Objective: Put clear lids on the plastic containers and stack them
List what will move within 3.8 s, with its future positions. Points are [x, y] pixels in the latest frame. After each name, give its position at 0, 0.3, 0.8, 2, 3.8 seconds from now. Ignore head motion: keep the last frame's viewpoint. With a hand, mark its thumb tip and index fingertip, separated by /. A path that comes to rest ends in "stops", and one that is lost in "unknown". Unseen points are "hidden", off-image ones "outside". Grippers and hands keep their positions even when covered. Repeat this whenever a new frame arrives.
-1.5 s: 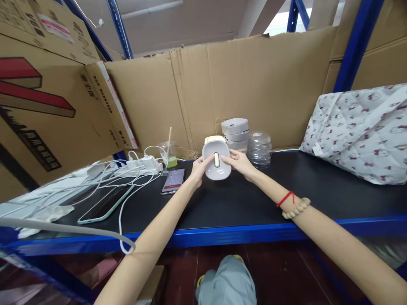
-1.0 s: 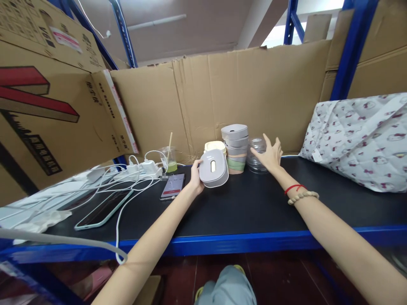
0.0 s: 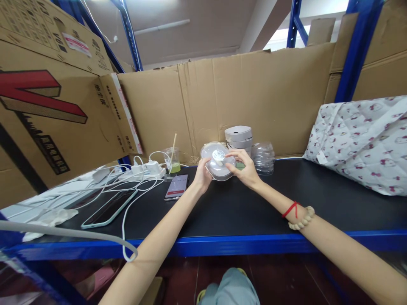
gray plastic container: [219, 168] [221, 169] [222, 168] [225, 174] [297, 163]
clear plastic lid: [218, 158] [220, 160] [221, 159] [224, 166] [297, 157]
right hand: [223, 165]/[225, 157] [222, 158]/[223, 155] [224, 158]/[224, 153] [228, 155]/[222, 162] [290, 159]/[301, 145]

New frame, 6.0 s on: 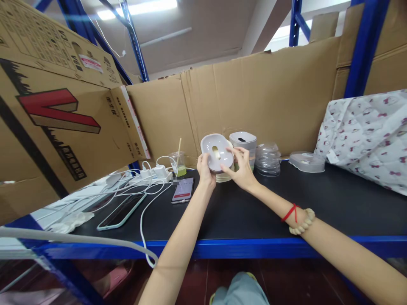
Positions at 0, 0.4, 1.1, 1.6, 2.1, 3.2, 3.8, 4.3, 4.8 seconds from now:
gray plastic container: [217, 152] [233, 171] [230, 173] [234, 167] [241, 176] [221, 163] [226, 168] [300, 131] [308, 155]
clear plastic lid: [268, 148] [268, 148] [268, 148] [268, 148] [268, 148] [221, 155] [226, 160] [298, 125] [308, 149]
cream plastic insert: [217, 153] [232, 169] [229, 172] [234, 167] [241, 174] hidden hidden hidden hidden
left hand: [211, 152]/[206, 154] [229, 157]/[224, 156] [230, 159]/[225, 164] [234, 161]/[230, 165] [234, 170]/[238, 170] [218, 155]/[216, 154] [209, 153]/[212, 155] [203, 161]/[210, 158] [209, 162]/[214, 161]
right hand: [217, 168]/[224, 150] [231, 153]/[232, 148] [227, 161]/[231, 157] [235, 152]/[236, 153] [258, 154]/[266, 143] [227, 166]/[232, 155] [231, 159]/[231, 153] [309, 134]/[321, 127] [298, 155]/[325, 149]

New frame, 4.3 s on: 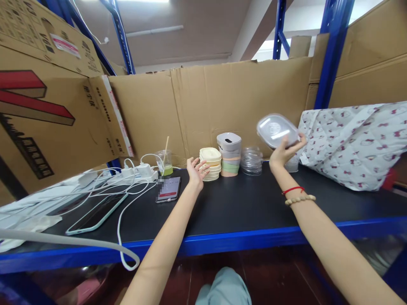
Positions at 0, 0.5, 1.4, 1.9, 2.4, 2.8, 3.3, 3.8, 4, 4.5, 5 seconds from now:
gray plastic container: [279, 135] [285, 156] stops
clear plastic lid: [277, 129] [285, 151] stops
gray plastic container: [229, 141] [229, 141] [229, 141] [231, 139] [204, 154] [222, 159] [218, 168] [213, 166] [213, 167] [216, 169] [217, 166]
cream plastic insert: [211, 154] [211, 154] [206, 155] [211, 161] [215, 160] [219, 159] [216, 169] [211, 165] [210, 167] [211, 170] [213, 165]
left hand: [191, 159]/[198, 157] [197, 161]/[202, 160] [206, 164]/[207, 163] [205, 166]/[205, 162] unknown
right hand: [286, 138]/[295, 132] [277, 157]/[299, 152] [235, 150]/[239, 137] [233, 154]/[234, 150] [209, 167]/[211, 165] [223, 151]/[233, 148] [222, 154]/[222, 154] [241, 149]/[242, 144] [246, 154]/[251, 143] [243, 155]/[253, 152] [252, 146]/[255, 142]

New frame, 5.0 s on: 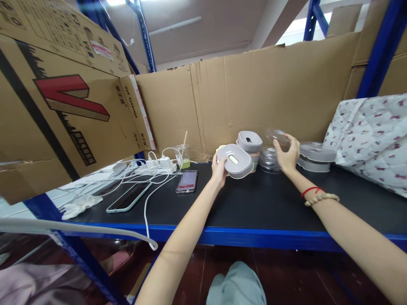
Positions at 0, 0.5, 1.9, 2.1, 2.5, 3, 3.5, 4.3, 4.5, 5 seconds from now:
gray plastic container: [235, 161] [231, 163] [238, 165] [236, 162] [235, 165] [235, 165] [235, 163] [282, 137] [313, 144] [292, 161]
clear plastic lid: [278, 139] [231, 154] [239, 156] [238, 155] [236, 157] [236, 157] [235, 155] [283, 129] [314, 136] [292, 154]
left hand: [226, 158]/[221, 150] [222, 148]/[221, 149] unknown
right hand: [274, 141]/[277, 137] [235, 167]/[235, 152] [243, 149]/[240, 150] [238, 156]/[241, 143] [235, 162]/[238, 147] [235, 162]/[238, 146] [239, 154]/[240, 146] [306, 133]/[301, 126] [323, 140]/[336, 141] [280, 155]/[298, 150]

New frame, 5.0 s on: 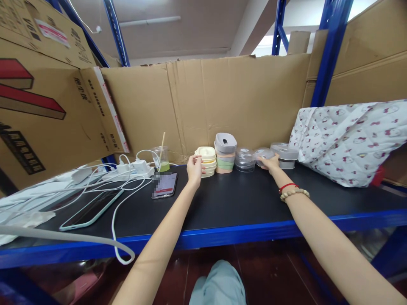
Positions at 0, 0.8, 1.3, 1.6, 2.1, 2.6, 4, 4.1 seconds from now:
gray plastic container: [226, 141] [226, 141] [226, 142] [221, 142] [207, 149] [205, 151] [213, 165] [212, 165]
cream plastic insert: [206, 152] [206, 152] [203, 155] [203, 157] [197, 160] [199, 164] [209, 164] [209, 165]
left hand: [200, 159]/[201, 157] [205, 163]/[205, 159] [205, 163]/[207, 160] [202, 161]/[202, 163] [203, 161]/[203, 156] [196, 152]/[204, 152] [210, 154]/[210, 157] [210, 155]/[211, 158]
right hand: [255, 155]/[270, 151] [227, 155]/[226, 143] [230, 155]/[224, 150] [225, 155]/[222, 151] [216, 161]/[211, 155] [217, 160]/[210, 155] [214, 159]/[217, 153] [216, 157]/[218, 154]

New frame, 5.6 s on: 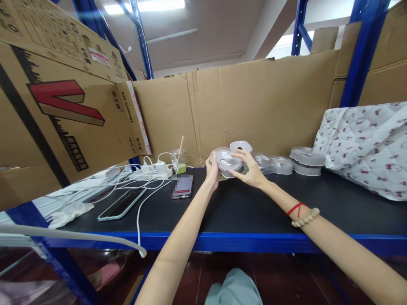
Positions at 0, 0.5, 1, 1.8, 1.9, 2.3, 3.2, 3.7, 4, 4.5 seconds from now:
gray plastic container: hidden [225, 164] [238, 168] [280, 160] [284, 159] stops
clear plastic lid: [227, 158] [225, 156] [238, 159] [281, 153] [284, 153] stops
cream plastic insert: [219, 158] [219, 158] [219, 158] [219, 158] [219, 158] [219, 158] [226, 162] [219, 163] [223, 164] [228, 167]
right hand: [229, 171]/[229, 156] [231, 164]/[233, 150] [252, 154]/[241, 150] unknown

